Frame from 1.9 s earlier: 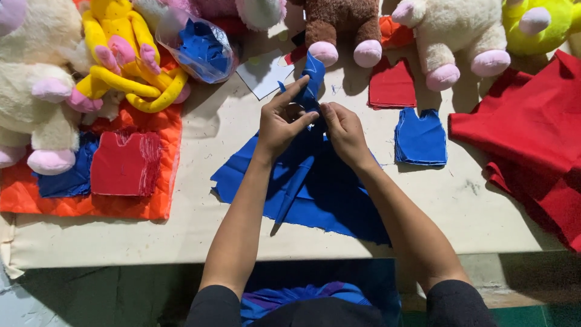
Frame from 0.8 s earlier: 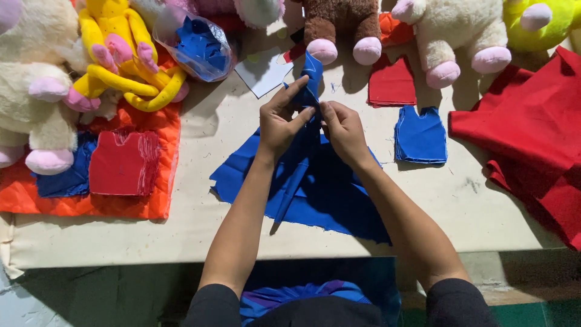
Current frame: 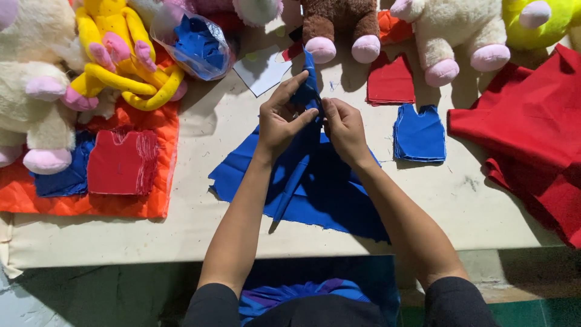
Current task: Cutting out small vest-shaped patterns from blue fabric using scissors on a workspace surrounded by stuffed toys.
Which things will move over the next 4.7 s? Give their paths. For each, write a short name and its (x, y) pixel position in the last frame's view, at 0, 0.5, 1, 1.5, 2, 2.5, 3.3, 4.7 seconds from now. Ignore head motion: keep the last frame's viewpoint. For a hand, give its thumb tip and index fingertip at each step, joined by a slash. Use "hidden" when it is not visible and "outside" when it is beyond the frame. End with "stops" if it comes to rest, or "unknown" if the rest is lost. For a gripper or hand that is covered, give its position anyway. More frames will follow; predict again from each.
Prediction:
small blue vest-shaped fabric piece: (308, 80) (309, 81) (317, 83) (312, 88) (319, 96) (319, 101) (317, 87) (314, 76)
small black scissors: (321, 107) (320, 103) (322, 105) (320, 108) (322, 116) (319, 123) (314, 109) (312, 109)
left hand: (319, 112)/(303, 70) (321, 116)/(308, 72) (324, 121)/(304, 64) (313, 109)/(298, 67) (310, 112)/(309, 74) (306, 121)/(317, 88) (309, 111)/(312, 89) (312, 109)/(306, 77)
right hand: (326, 97)/(315, 117) (326, 97)/(317, 116) (328, 98)/(321, 118) (324, 99)/(317, 117) (323, 98)/(323, 123) (320, 107)/(318, 129) (322, 102)/(309, 113) (316, 105)/(307, 115)

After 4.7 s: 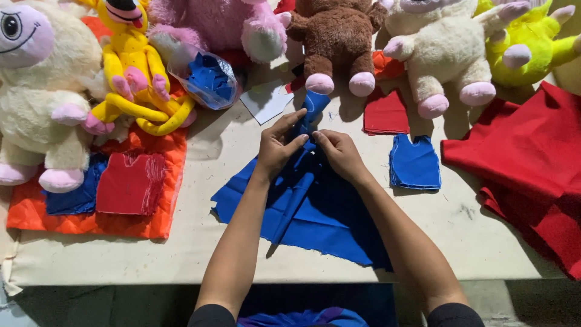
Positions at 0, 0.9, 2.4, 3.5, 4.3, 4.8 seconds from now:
large blue fabric sheet: (306, 209) (304, 210) (304, 205) (285, 220) stops
small blue vest-shaped fabric piece: (313, 108) (320, 111) (313, 137) (319, 110) (314, 98) (324, 107)
small black scissors: (311, 137) (313, 138) (343, 120) (348, 93) (354, 78) (366, 69)
left hand: (311, 137)/(305, 109) (315, 144)/(313, 112) (296, 139)/(301, 114) (303, 151)/(291, 121) (308, 78)/(303, 104) (327, 108)/(327, 102)
right hand: (315, 133)/(307, 142) (317, 130)/(312, 145) (326, 132)/(326, 125) (323, 105)/(326, 85) (337, 90)/(339, 93) (344, 85)/(347, 86)

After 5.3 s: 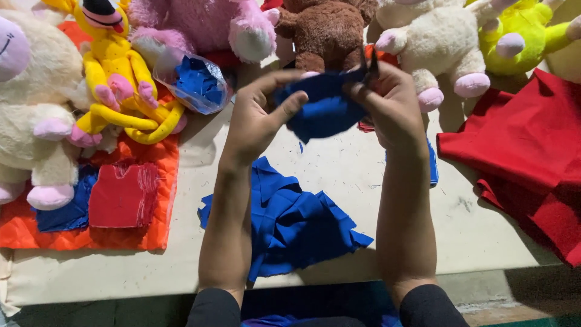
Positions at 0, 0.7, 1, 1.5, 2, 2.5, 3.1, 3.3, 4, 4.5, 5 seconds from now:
small blue vest-shaped fabric piece: (322, 106) (302, 72) (303, 68) (293, 81) (265, 72) (255, 76) (268, 73) (267, 72) (271, 69) stops
small black scissors: (369, 67) (358, 64) (361, 64) (355, 63) (309, 89) (298, 94) (298, 91) (297, 91) (300, 92) (301, 89) (304, 87)
left hand: (307, 96)/(307, 73) (308, 88)/(304, 82) (310, 94)/(321, 84) (307, 88)/(314, 72) (287, 81)/(276, 51) (281, 83)/(258, 47) (294, 90)/(269, 45) (293, 90)/(266, 43) (296, 92)/(265, 40) (300, 90)/(270, 42) (303, 90)/(275, 46)
right hand: (344, 82)/(349, 77) (330, 77)/(335, 72) (335, 73)/(335, 72) (339, 69)/(328, 73) (316, 91)/(307, 111) (304, 94)/(302, 117) (305, 93)/(304, 117) (304, 93)/(307, 118) (305, 92)/(300, 102) (306, 89)/(301, 102) (309, 87)/(305, 104)

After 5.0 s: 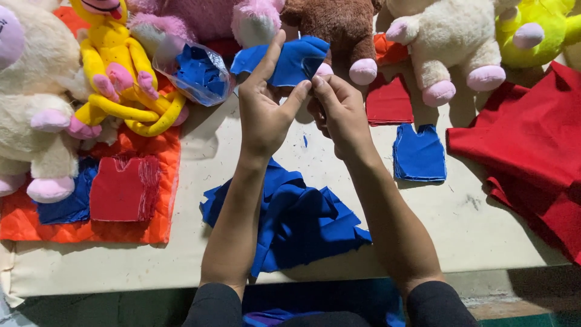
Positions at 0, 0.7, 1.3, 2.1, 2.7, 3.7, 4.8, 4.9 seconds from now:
small blue vest-shaped fabric piece: (281, 60) (314, 81) (282, 66) (281, 68) (284, 68) (297, 78) (301, 101) (301, 102)
small black scissors: (310, 77) (363, 58) (342, 67) (307, 87) (307, 86) (311, 92) (311, 111) (310, 111)
left hand: (310, 81)/(281, 33) (305, 88)/(312, 63) (290, 74)/(281, 44) (295, 76)/(280, 41) (297, 79)/(284, 42) (309, 95)/(302, 49) (309, 128)/(317, 75) (308, 130)/(317, 77)
right hand: (316, 77)/(311, 95) (338, 69)/(341, 73) (354, 70)/(323, 89) (314, 87)/(315, 113) (313, 86)/(314, 112) (315, 88)/(317, 111) (315, 110)/(319, 132) (315, 113)/(321, 134)

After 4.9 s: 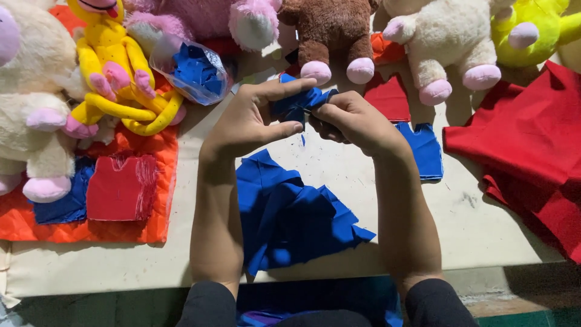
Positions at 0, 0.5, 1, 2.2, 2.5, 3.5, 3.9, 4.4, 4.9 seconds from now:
small blue vest-shaped fabric piece: (300, 100) (300, 103) (300, 101) (422, 133) (414, 147) (412, 148) (411, 148) (412, 149) (416, 150)
small black scissors: (309, 110) (307, 117) (317, 131) (451, 112) (437, 136) (428, 145) (421, 145) (414, 146) (320, 129)
left hand: (306, 128)/(315, 75) (304, 136)/(318, 84) (300, 131)/(311, 74) (319, 140)/(322, 130) (319, 141)/(322, 130) (320, 143)/(323, 129) (320, 142)/(323, 128) (320, 142)/(323, 129) (321, 136)/(315, 119)
right hand: (313, 111)/(319, 132) (311, 119)/(314, 138) (326, 130)/(330, 152) (432, 121)/(441, 126) (423, 145)/(440, 155) (419, 146)/(422, 139) (401, 152)/(418, 137) (397, 152)/(411, 132) (317, 140)/(316, 128)

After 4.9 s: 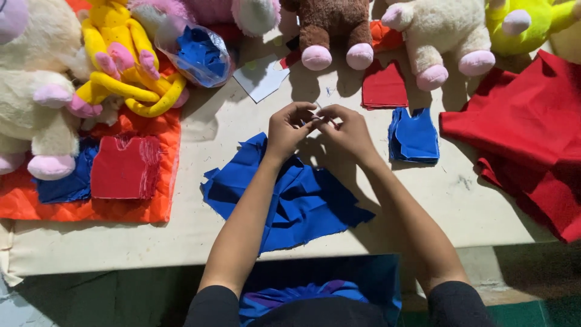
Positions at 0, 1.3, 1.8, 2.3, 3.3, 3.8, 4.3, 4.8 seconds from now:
large blue fabric sheet: (281, 194) (286, 187) (297, 176) (302, 160) (296, 161) stops
small black scissors: (320, 113) (312, 133) (318, 116) (359, 98) (336, 127) (337, 119) (324, 123) (318, 121)
left hand: (322, 120)/(317, 102) (304, 126)/(302, 128) (299, 123)/(298, 116) (280, 116)/(273, 112) (292, 125)/(268, 94) (318, 145)/(318, 116) (316, 145)/(311, 107) (314, 144)/(312, 107)
right hand: (318, 124)/(317, 112) (316, 139)/(305, 133) (304, 133)/(307, 107) (347, 100)/(346, 111) (332, 140)/(335, 137) (341, 130)/(339, 128) (321, 121)/(330, 132) (317, 121)/(324, 129)

